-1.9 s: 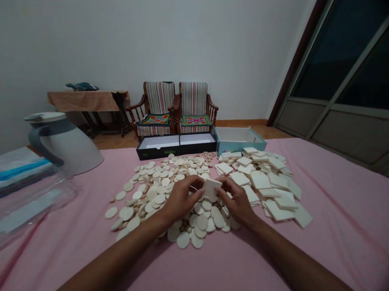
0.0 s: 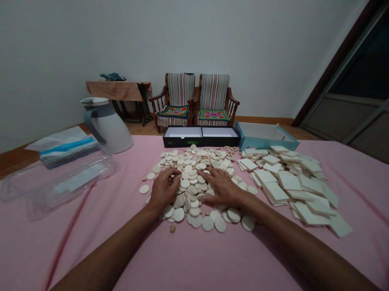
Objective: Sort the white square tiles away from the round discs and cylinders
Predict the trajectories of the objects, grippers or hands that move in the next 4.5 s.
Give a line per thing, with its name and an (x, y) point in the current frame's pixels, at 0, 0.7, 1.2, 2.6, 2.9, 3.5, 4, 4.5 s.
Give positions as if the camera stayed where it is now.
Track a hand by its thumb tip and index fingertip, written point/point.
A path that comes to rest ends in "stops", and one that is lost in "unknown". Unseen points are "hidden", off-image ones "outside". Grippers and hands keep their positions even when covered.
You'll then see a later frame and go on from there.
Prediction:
white square tile: hidden hidden hidden (214, 171) (267, 174) (264, 175) (264, 175) hidden
white square tile: hidden (196, 192) (201, 199) (201, 199) (201, 199) (201, 199) (210, 182) (265, 166)
right hand: (202, 201)/(199, 171) (207, 198)/(201, 188) (200, 187)/(198, 186) (216, 180)/(216, 165) (271, 182)/(264, 169) (240, 192)/(231, 183) (217, 182)/(213, 182) (266, 158)/(265, 161)

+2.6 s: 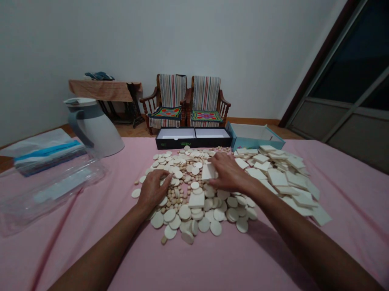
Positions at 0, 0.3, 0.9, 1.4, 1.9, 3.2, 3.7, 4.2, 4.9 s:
white square tile: (208, 171) (258, 172) (255, 173) (255, 173) hidden hidden hidden hidden hidden
white square tile: (196, 200) (196, 200) (196, 200) (205, 183) (256, 165) (256, 169) (256, 169) hidden hidden
white square tile: hidden hidden hidden hidden hidden (207, 185) (212, 167) (238, 156) (239, 162)
right hand: (210, 180)/(210, 166) (262, 179)/(255, 167) (234, 191)/(225, 183) (211, 182)/(208, 183) (256, 157)/(256, 160) (214, 196)/(207, 180) (216, 175)/(210, 169) (243, 162)/(239, 152) (195, 197)/(184, 190)

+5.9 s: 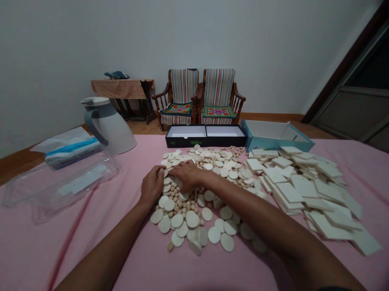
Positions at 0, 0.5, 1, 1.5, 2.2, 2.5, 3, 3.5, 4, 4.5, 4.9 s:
white square tile: (176, 180) (185, 183) (253, 158) hidden hidden hidden hidden hidden hidden hidden hidden
left hand: (163, 170)/(166, 169) (168, 171)/(167, 170) (169, 172)/(167, 171) (170, 174)/(169, 173) (171, 174)/(170, 174) stops
right hand: (182, 191)/(170, 178) (196, 194)/(183, 178) (258, 167)/(249, 152) (227, 175)/(226, 162) (251, 159)/(251, 158) (253, 162)/(252, 160) (251, 161)/(248, 160) (190, 167)/(189, 153) (213, 174)/(206, 174) (188, 177)/(185, 167) (186, 178)/(186, 165)

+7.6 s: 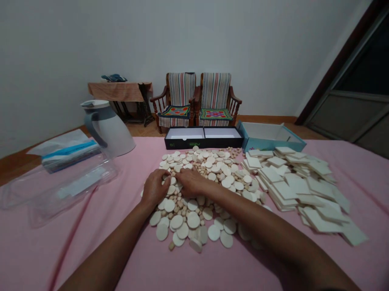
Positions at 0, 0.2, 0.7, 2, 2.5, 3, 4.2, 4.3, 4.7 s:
white square tile: hidden hidden (218, 166) (252, 162) stops
white square tile: hidden hidden (188, 171) (188, 171) (188, 171) (188, 171) (273, 158) (282, 156) (286, 161)
right hand: (182, 190)/(176, 180) (183, 192)/(176, 180) (224, 173)/(225, 161) (266, 164)/(263, 161) (243, 157)/(242, 158) (188, 179)/(188, 173) (273, 162)/(273, 150) (278, 161)/(278, 148) (258, 183)/(251, 178)

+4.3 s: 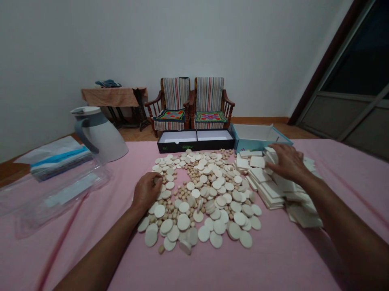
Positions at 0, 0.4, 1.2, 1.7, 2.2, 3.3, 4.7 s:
white square tile: hidden hidden hidden hidden hidden (197, 165) (242, 186)
left hand: (160, 179)/(161, 177) (165, 179)/(164, 173) (184, 169)/(185, 165) (174, 166)/(177, 165) (190, 156)/(186, 165) (192, 168)/(198, 166) (235, 190)/(238, 186)
right hand: (267, 161)/(267, 149) (247, 184)/(241, 179) (243, 192)/(237, 191) (241, 193)/(235, 190) (244, 191)/(237, 189) (244, 191)/(238, 192) (247, 185)/(243, 174)

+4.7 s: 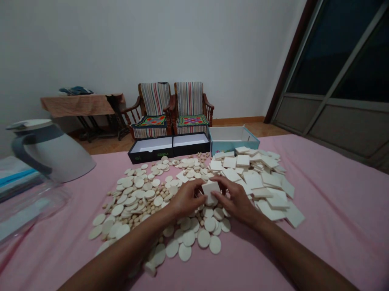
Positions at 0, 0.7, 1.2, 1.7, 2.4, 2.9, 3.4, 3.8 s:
white square tile: (211, 192) (251, 172) hidden hidden hidden hidden hidden hidden
white square tile: hidden hidden hidden hidden hidden (178, 179) (179, 177) (178, 172)
left hand: (205, 197)/(208, 192) (232, 253)/(233, 222) (201, 223)/(204, 217) (164, 195)/(166, 198) (194, 201)/(191, 188) (161, 189)/(159, 187) (151, 186)/(155, 184) (168, 199)/(171, 197)
right hand: (215, 190)/(211, 179) (246, 169)/(244, 166) (239, 173)/(236, 170) (234, 177)/(230, 175) (200, 195)/(198, 179) (172, 208)/(163, 195) (184, 181)/(180, 175) (180, 179)/(175, 163)

